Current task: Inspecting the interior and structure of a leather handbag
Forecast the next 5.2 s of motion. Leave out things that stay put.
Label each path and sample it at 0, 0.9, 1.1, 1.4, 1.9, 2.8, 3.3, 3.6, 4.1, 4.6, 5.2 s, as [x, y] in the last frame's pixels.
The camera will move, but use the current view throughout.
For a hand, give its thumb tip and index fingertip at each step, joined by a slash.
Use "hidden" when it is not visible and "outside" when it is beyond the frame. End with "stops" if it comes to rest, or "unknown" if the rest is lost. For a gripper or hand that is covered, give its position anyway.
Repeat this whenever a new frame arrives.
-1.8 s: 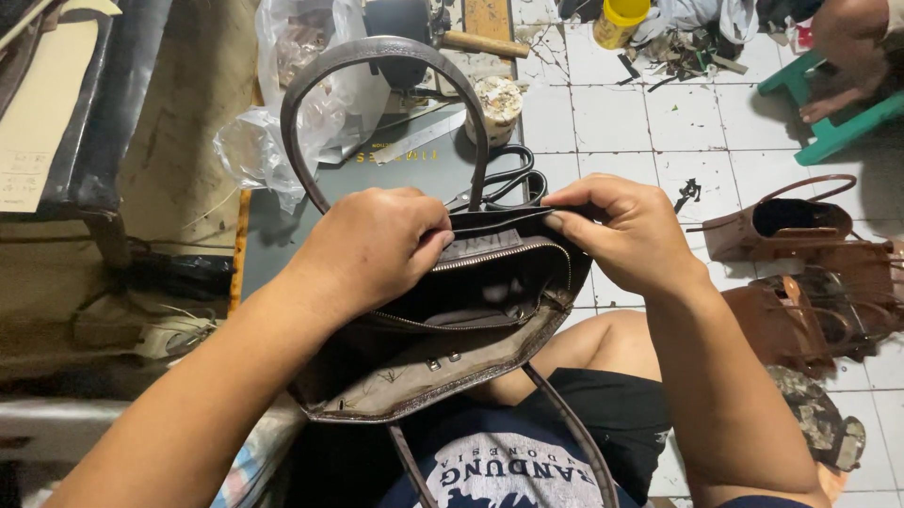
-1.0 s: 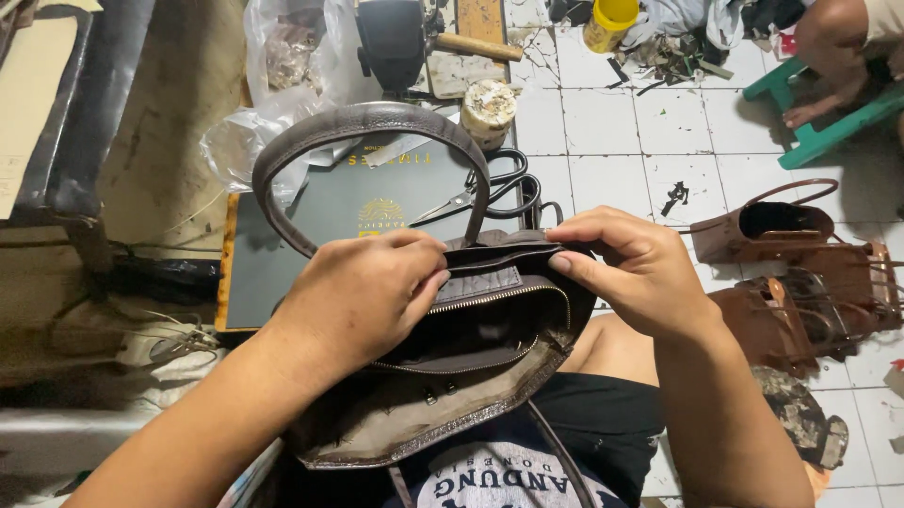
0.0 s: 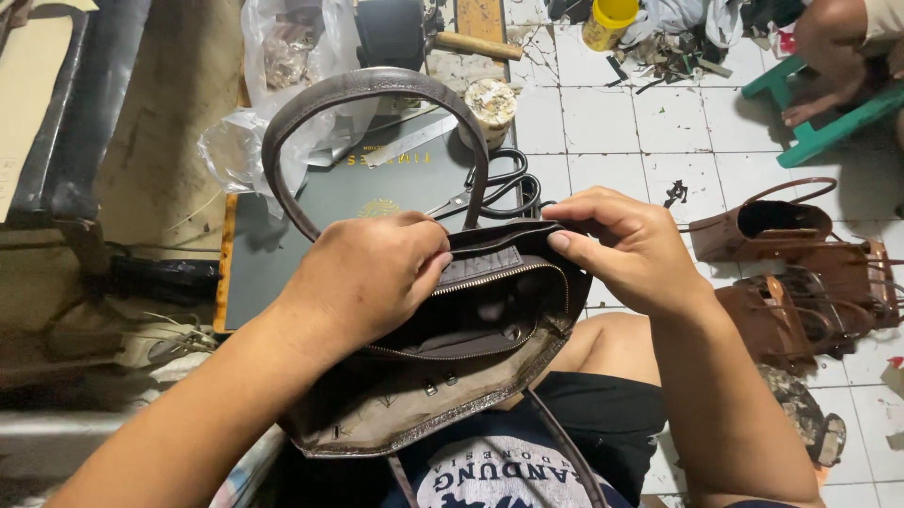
dark brown leather handbag: [441, 327] [433, 319] [432, 318] [427, 317] [435, 313] [448, 312] [451, 301] [452, 298] [454, 293] [438, 307] [434, 303]
left hand: [438, 259]/[425, 262] [438, 253]/[429, 256] [440, 249]/[429, 255] [438, 247]/[431, 250] [438, 243]/[430, 248] [436, 244]/[435, 237] [438, 242]/[432, 240] [437, 240]/[433, 239] [440, 234]/[434, 236] [443, 224]/[437, 224] [443, 224]/[437, 224]
right hand: [554, 241]/[549, 213] [542, 236]/[525, 212] [530, 241]/[511, 217] [520, 249]/[490, 221] [556, 220]/[548, 194] [556, 214]/[548, 198] [556, 213]/[546, 204] [557, 212]/[547, 205] [563, 210]/[550, 202] [560, 218]/[550, 187] [548, 209]/[538, 188]

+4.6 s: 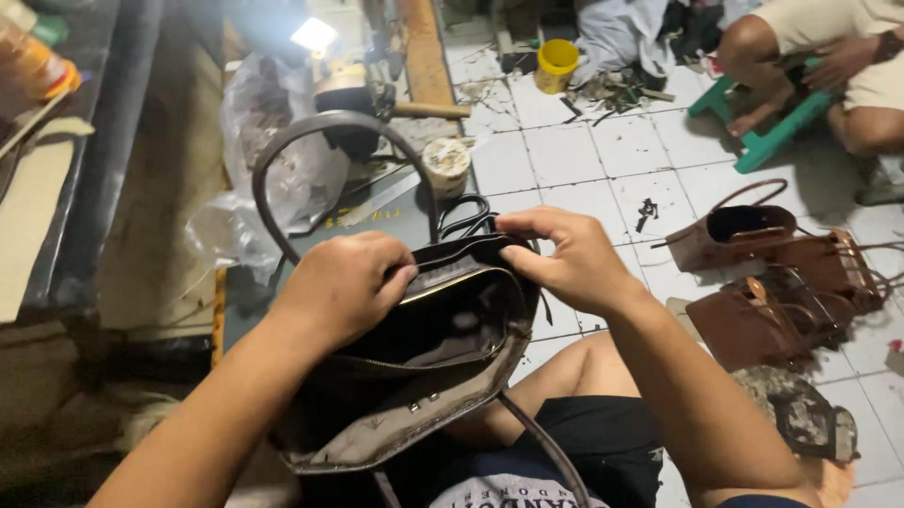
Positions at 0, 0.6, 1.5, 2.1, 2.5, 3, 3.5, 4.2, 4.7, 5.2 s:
dark brown leather handbag: [414, 346] [410, 343] [419, 335] [423, 322] [423, 328] [411, 343] [403, 343] stops
left hand: [409, 270]/[404, 270] [408, 269]/[404, 270] [408, 270]/[406, 271] [408, 273]/[405, 274] [409, 272]/[409, 274] [408, 267]/[403, 269] [378, 287]/[386, 268] [265, 315]/[278, 303] [277, 334]/[278, 322] [285, 312]/[301, 294]
right hand: [512, 250]/[498, 225] [501, 245]/[490, 227] [497, 238]/[488, 228] [487, 245]/[481, 236] [492, 239]/[484, 235] [447, 262]/[442, 255] [430, 266]/[431, 261] [428, 260]/[424, 256] stops

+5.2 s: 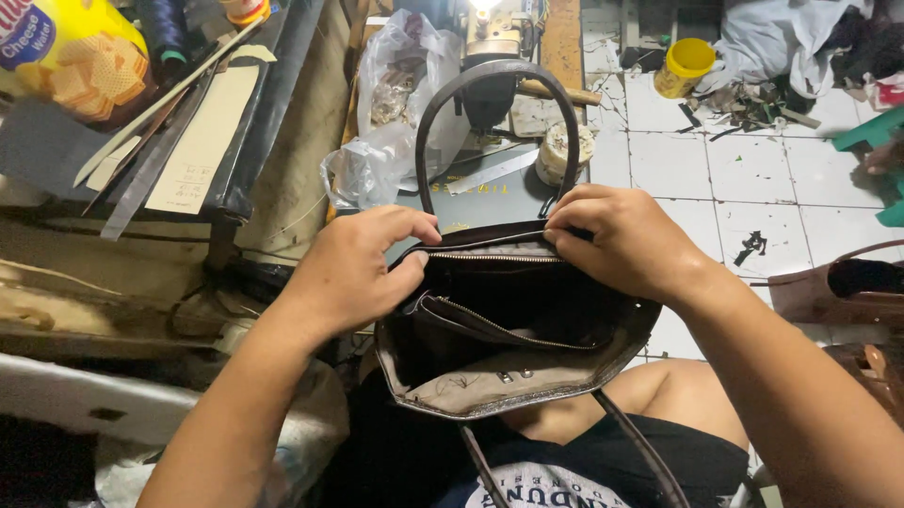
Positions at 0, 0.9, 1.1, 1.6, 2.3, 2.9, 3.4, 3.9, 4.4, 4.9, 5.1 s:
left hand: [419, 258]/[436, 245] [507, 238]/[495, 238] [504, 237]/[495, 238] [508, 233]/[496, 232] [507, 232]/[493, 231] [510, 235]/[496, 236] [511, 231]/[496, 231] [509, 233]/[496, 232] [504, 234]/[501, 239] stops
right hand: [551, 237]/[551, 233] [551, 241]/[553, 237] [553, 240]/[549, 232] [537, 238]/[538, 232] [531, 236]/[544, 234] [529, 238]/[547, 234] [620, 225]/[616, 209] [642, 230]/[631, 219] [591, 271]/[587, 238] [570, 266]/[553, 260] [574, 262]/[556, 256]

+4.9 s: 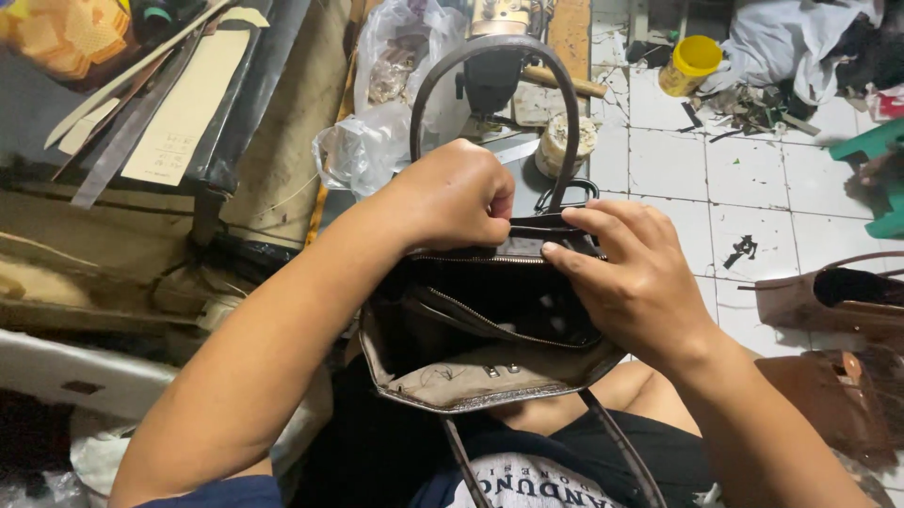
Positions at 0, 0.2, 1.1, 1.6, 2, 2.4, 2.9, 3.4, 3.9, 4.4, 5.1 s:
dark brown leather handbag: [492, 310] [493, 308] [498, 312] [507, 308] [502, 309] [504, 303] [506, 308] [505, 310] [506, 311] [505, 311] [521, 313]
left hand: [495, 223]/[496, 227] [495, 224]/[496, 226] [499, 231]/[497, 226] [496, 234]/[510, 210] [462, 267]/[496, 236] unknown
right hand: [565, 261]/[548, 254] [569, 256]/[551, 250] [568, 256]/[554, 251] [660, 244]/[672, 209] [640, 250]/[638, 220] [643, 253]/[641, 222] [645, 251]/[641, 224] [632, 243]/[629, 216] [624, 231]/[611, 210] [606, 230]/[597, 223] [599, 231]/[596, 223]

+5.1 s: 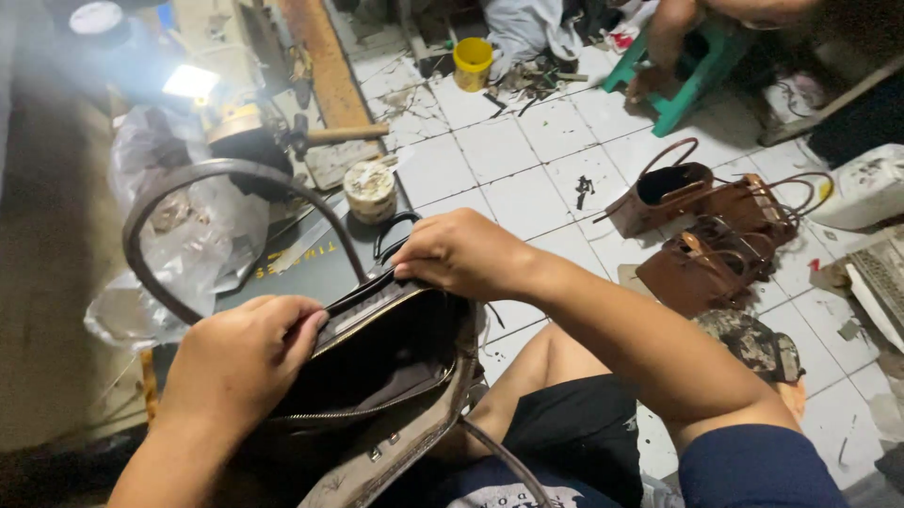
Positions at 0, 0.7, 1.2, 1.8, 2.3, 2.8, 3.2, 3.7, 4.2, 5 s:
dark brown leather handbag: [367, 384] [370, 385] [355, 392] [354, 394] [354, 398] [355, 398] [352, 398] [368, 389] stops
left hand: [317, 323]/[315, 321] [319, 320]/[317, 318] [316, 316]/[312, 313] [318, 315]/[305, 323] [319, 315]/[306, 325] [322, 317]/[307, 327] [325, 315]/[308, 329] [332, 334]/[326, 323] [344, 317]/[320, 326] [342, 313]/[320, 323]
right hand: [395, 275]/[392, 268] [394, 275]/[393, 272] [392, 271]/[384, 268] [381, 275]/[376, 274] [365, 285]/[370, 284] [361, 288]/[369, 286] [352, 297]/[358, 293] [346, 306]/[357, 299] [378, 285]/[385, 285] [403, 267]/[411, 270]

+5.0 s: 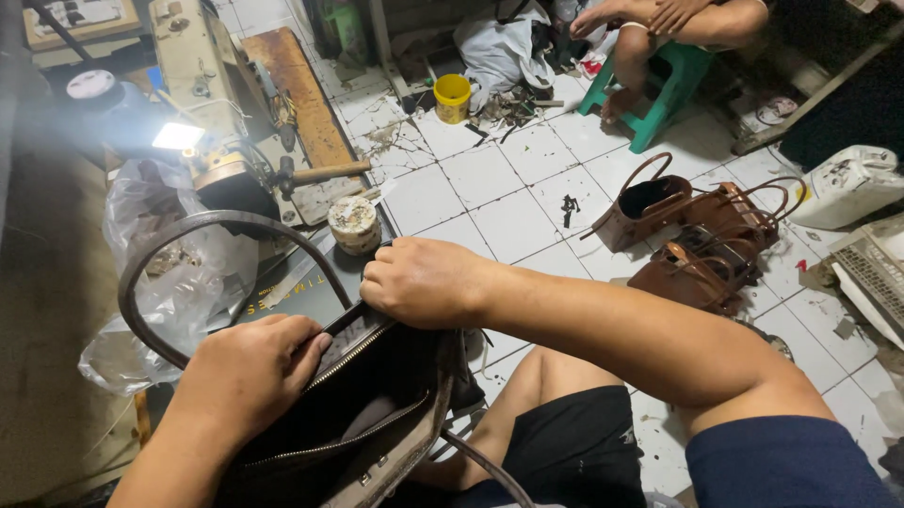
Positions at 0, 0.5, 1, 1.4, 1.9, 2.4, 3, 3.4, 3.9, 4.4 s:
dark brown leather handbag: [353, 412] [342, 414] [342, 414] [333, 419] [316, 434] [320, 429] [317, 435] [320, 438] [319, 449] [316, 458]
left hand: [323, 342]/[303, 354] [318, 339]/[313, 338] [314, 341]/[311, 338] [286, 339]/[287, 333] [196, 452]/[176, 405] [196, 434]/[198, 409] [198, 448]/[205, 424] [204, 446]/[211, 427] [201, 455]/[208, 440] [192, 465]/[205, 447]
right hand: [380, 295]/[388, 297] [401, 287]/[406, 286] [421, 292]/[404, 277] [406, 289]/[399, 282] [310, 351]/[298, 339] [292, 354]/[297, 350] [297, 355]/[300, 352] [309, 359]/[310, 358] [310, 369]/[304, 366] [293, 383]/[316, 376]

